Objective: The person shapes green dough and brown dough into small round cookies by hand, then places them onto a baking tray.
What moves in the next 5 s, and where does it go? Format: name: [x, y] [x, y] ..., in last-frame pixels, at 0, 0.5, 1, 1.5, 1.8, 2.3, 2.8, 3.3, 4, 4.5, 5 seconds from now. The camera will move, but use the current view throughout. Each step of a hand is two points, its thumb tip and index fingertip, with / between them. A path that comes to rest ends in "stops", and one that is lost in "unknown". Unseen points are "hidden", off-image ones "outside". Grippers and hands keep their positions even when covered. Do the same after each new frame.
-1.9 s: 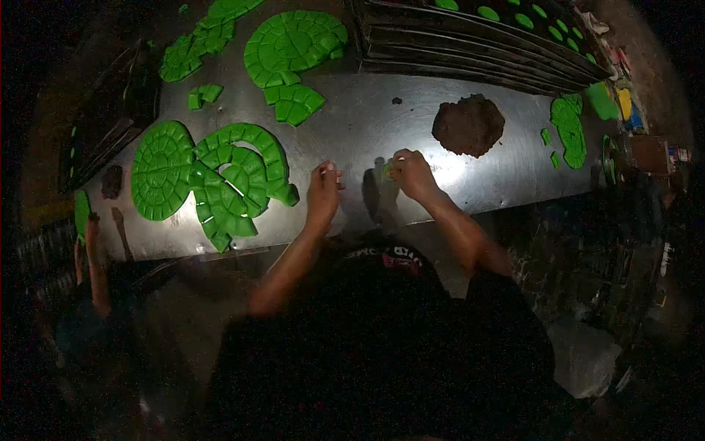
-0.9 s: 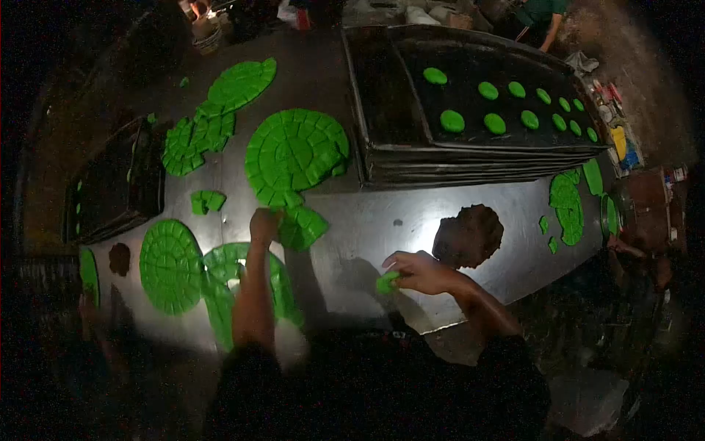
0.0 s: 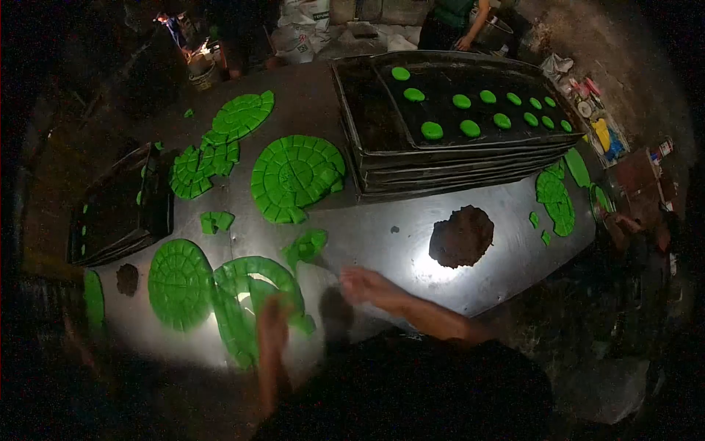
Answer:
green dough cookie: hidden [399, 304] [458, 329] [415, 325] [391, 322] [365, 266] [352, 278] [387, 298] [384, 257] [398, 273] [411, 299]
small brown dough lump: hidden hidden hidden hidden hidden hidden [460, 269] [391, 296] [384, 258] hidden hidden
left hand: [288, 308]/[284, 299] [386, 300]/[383, 280] [401, 294]/[398, 282] [359, 311]/[378, 316] [365, 282]/[385, 289] [363, 264]/[364, 265] [345, 274]/[349, 269] [376, 289]/[390, 286] [383, 254]/[382, 244] [396, 274]/[400, 256] [403, 346]/[395, 297]
right hand: [351, 279]/[343, 272] [395, 308]/[389, 304] [449, 335]/[452, 321] [382, 326]/[390, 328] [391, 311]/[395, 307] [458, 269]/[462, 256] [456, 270]/[456, 264] [401, 301]/[399, 295] [399, 269]/[400, 260] [411, 281]/[416, 258] [414, 309]/[420, 294]

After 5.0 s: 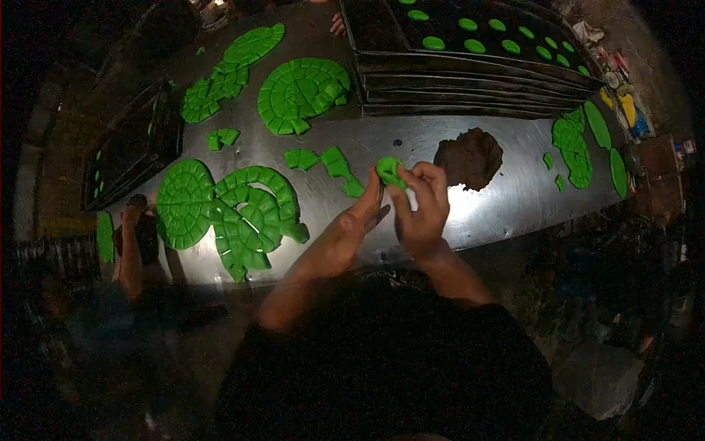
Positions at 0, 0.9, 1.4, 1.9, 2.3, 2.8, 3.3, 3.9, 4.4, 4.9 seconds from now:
green dough cookie: [390, 172] [369, 232] [377, 229] [406, 220] [405, 219] [404, 219] outside outside stops
green dough cookie: [352, 189] [352, 189] [352, 189] [352, 189] [352, 189] [352, 189] [352, 189] [371, 215] [399, 256] [358, 199]
left hand: [373, 217]/[374, 170] [339, 199]/[362, 212] [364, 192]/[390, 211] [343, 229]/[343, 228] [331, 221]/[325, 214] [334, 166]/[331, 163] [336, 158]/[334, 153] [344, 191]/[347, 167] [347, 199]/[352, 181] [332, 182]/[351, 196]
right hand: [395, 187]/[400, 169] [377, 251]/[384, 229] [387, 236]/[384, 224] [409, 204]/[408, 202] [377, 194]/[384, 172] [409, 219]/[403, 204] outside [355, 194]/[354, 180] [403, 251]/[387, 247] [363, 206]/[375, 205]

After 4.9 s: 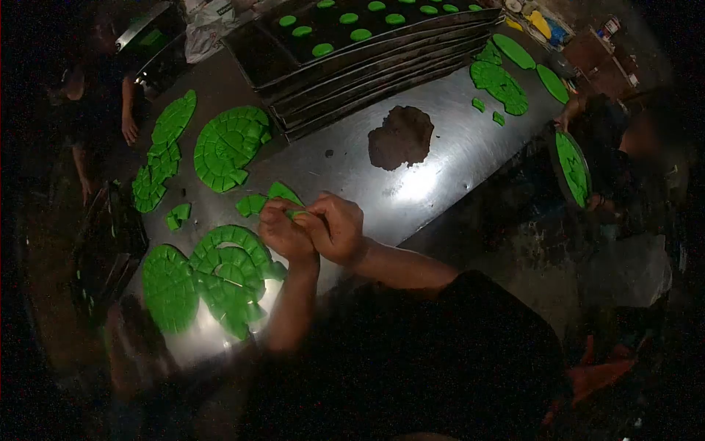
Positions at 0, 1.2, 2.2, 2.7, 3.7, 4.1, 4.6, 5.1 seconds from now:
green dough cookie: [295, 214] [296, 204] [314, 160] [312, 163] [332, 196] [346, 227] [333, 235] [347, 210]
small brown dough lump: hidden [413, 168] [313, 158] hidden hidden hidden hidden hidden
left hand: [265, 208]/[289, 214] [293, 195]/[291, 193] [304, 156]/[307, 148] [309, 160]/[310, 158] [310, 199]/[305, 188] [321, 209]/[332, 208] [289, 201]/[319, 204] [320, 213]/[330, 213]
right hand: [299, 217]/[310, 212] [409, 167]/[409, 166] [331, 152]/[329, 153] [323, 182]/[318, 172] [340, 198]/[335, 178] [348, 229]/[344, 213] [339, 233]/[333, 216] [349, 210]/[346, 207]

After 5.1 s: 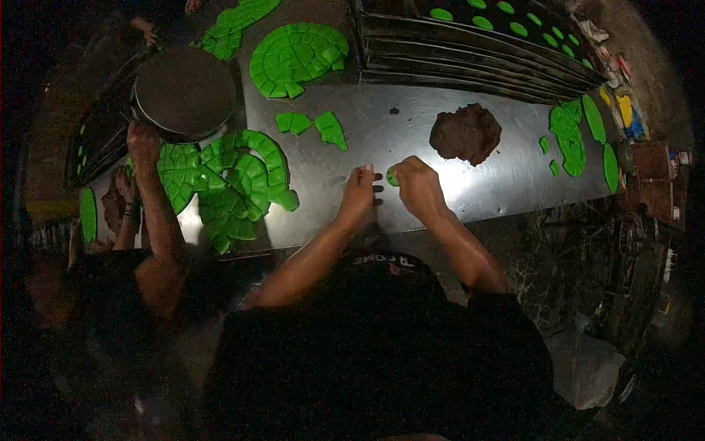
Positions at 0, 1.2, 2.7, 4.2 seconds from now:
green dough cookie: [394, 175] [436, 110] hidden hidden
green dough cookie: [329, 129] [330, 144] [423, 229] [388, 138]
left hand: [368, 165]/[374, 169] [327, 135]/[321, 119] [369, 191]/[370, 188] [388, 130]/[390, 136]
right hand: [397, 177]/[396, 173] [440, 115]/[433, 103] [434, 228]/[423, 219] [407, 168]/[405, 152]

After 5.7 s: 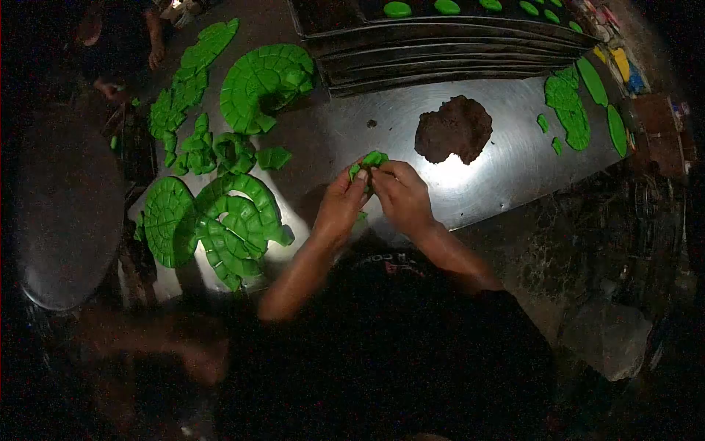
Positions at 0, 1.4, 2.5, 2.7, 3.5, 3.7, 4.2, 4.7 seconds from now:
green dough cookie: [368, 166] [358, 224] [373, 324] [344, 312] [313, 297] [326, 284] [380, 219] [412, 158]
left hand: [360, 172]/[367, 163] [355, 205]/[356, 176] [361, 250]/[366, 232] [318, 226]/[331, 223] [286, 210]/[327, 218] [298, 199]/[336, 213] [358, 199]/[350, 193] [349, 227]/[343, 215]
right hand: [377, 182]/[376, 168] [376, 198]/[378, 182] [380, 268]/[383, 250] [359, 265]/[364, 245] [341, 257]/[345, 242] [353, 245]/[351, 231] [386, 209]/[384, 205] [359, 194]/[362, 171]

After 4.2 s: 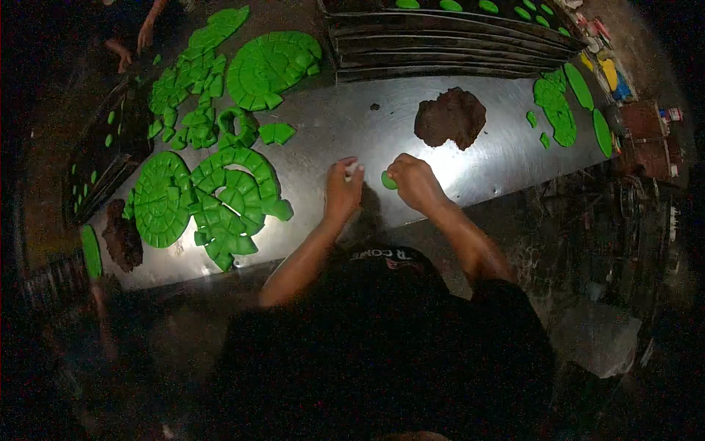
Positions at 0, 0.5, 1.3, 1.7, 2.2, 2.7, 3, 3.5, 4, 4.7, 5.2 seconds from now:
green dough cookie: [390, 179] [424, 119] [476, 26] outside outside hidden hidden hidden hidden hidden hidden
green dough piece: [356, 192] [353, 191] [328, 131] [302, 100] [353, 86] [326, 154] [369, 133] [339, 151] [340, 146] [363, 157] [359, 111]
small brown dough lump: hidden hidden hidden hidden hidden hidden hidden hidden [437, 146] [366, 158] hidden
left hand: [365, 167]/[356, 164] [350, 202]/[344, 191] [325, 131]/[319, 126] [305, 99]/[296, 95] [343, 83]/[337, 85] [298, 124]/[326, 141] [330, 137]/[354, 142] [331, 140]/[339, 142] [331, 137]/[340, 139] [357, 151]/[362, 141] [351, 106]/[368, 110]
right hand: [391, 178]/[389, 175] [361, 170]/[365, 147] [471, 48]/[461, 37] outside [395, 63]/[387, 36] [324, 134]/[343, 143] [360, 165]/[361, 155] [435, 139]/[446, 133] [442, 146]/[437, 147] [381, 136]/[377, 128] [371, 134]/[370, 121]

